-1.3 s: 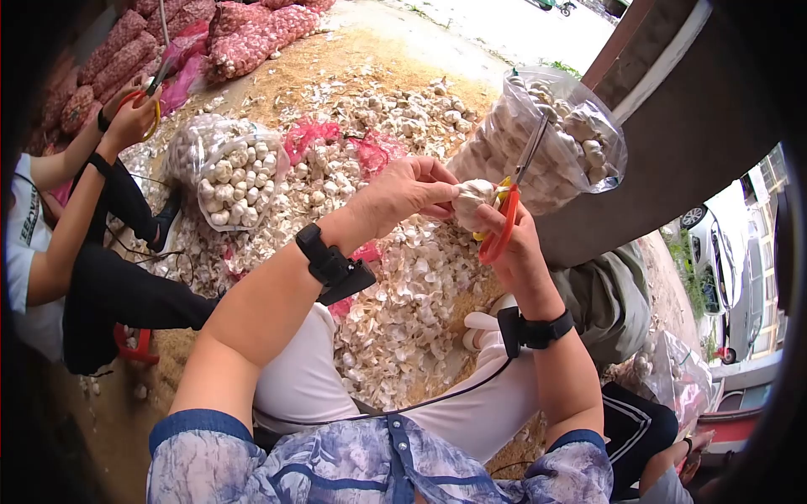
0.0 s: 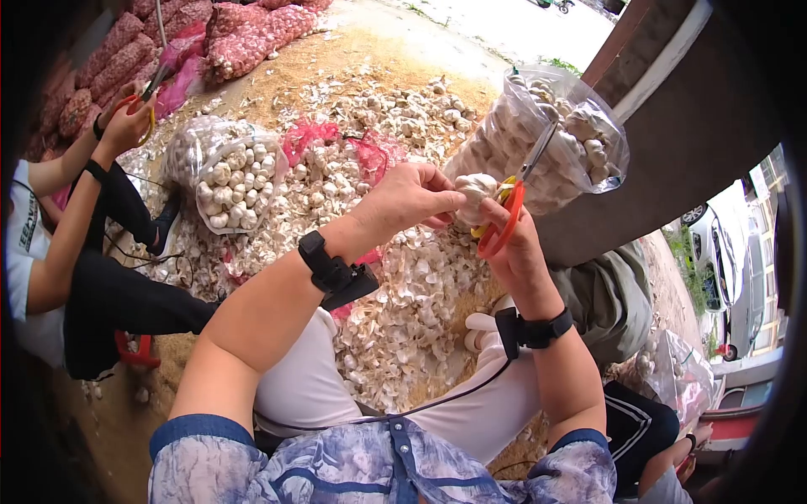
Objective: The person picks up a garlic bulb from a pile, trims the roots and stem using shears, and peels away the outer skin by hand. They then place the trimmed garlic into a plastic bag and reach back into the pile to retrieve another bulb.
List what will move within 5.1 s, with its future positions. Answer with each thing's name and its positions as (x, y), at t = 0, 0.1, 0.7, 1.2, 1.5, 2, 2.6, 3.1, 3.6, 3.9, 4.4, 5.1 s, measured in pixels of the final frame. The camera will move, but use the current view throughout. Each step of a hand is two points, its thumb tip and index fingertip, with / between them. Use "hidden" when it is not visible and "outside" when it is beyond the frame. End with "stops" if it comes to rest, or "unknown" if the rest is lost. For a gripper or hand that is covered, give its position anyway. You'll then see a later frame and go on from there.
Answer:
white garlic bulb: (474, 198) (476, 196) (465, 221) (479, 196) (481, 198) (480, 204) stops
left hand: (462, 195)/(453, 196) (463, 193)/(456, 196) (464, 204)/(471, 198) (464, 196)/(462, 189) (465, 204)/(460, 196) (482, 208)/(467, 198) (465, 214)/(465, 203) (475, 211)/(462, 213) (463, 215)/(456, 220) (469, 211)/(464, 218) stops
right hand: (489, 201)/(482, 193) (490, 197)/(483, 188) (481, 213)/(475, 195) (486, 208)/(482, 192) (482, 214)/(483, 192) (478, 220)/(488, 189) (489, 221)/(480, 203) (484, 216)/(482, 201) (477, 212)/(477, 207) (491, 205)/(482, 203) (482, 209)/(475, 209) (485, 212)/(475, 206)

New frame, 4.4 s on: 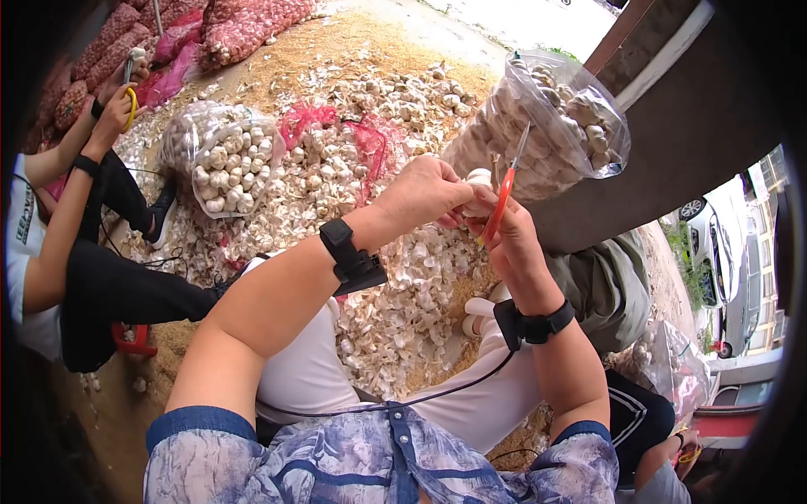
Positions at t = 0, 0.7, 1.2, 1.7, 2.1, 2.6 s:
white garlic bulb: (478, 192) (480, 188) (475, 191) (460, 188) (458, 202) (466, 213)
shears with orange and yellow handles: (511, 171) (516, 168) (508, 173) (490, 177) (494, 175) (522, 175)
left hand: (470, 190)/(462, 201) (472, 191)/(465, 203) (466, 163)/(467, 181) (461, 157)/(469, 189) (479, 167)/(477, 201) (477, 166)/(473, 191)
right hand: (484, 188)/(476, 189) (487, 190)/(476, 185) (480, 200)/(478, 185) (464, 208)/(473, 185) (469, 196)/(484, 181) (496, 183)/(491, 185)

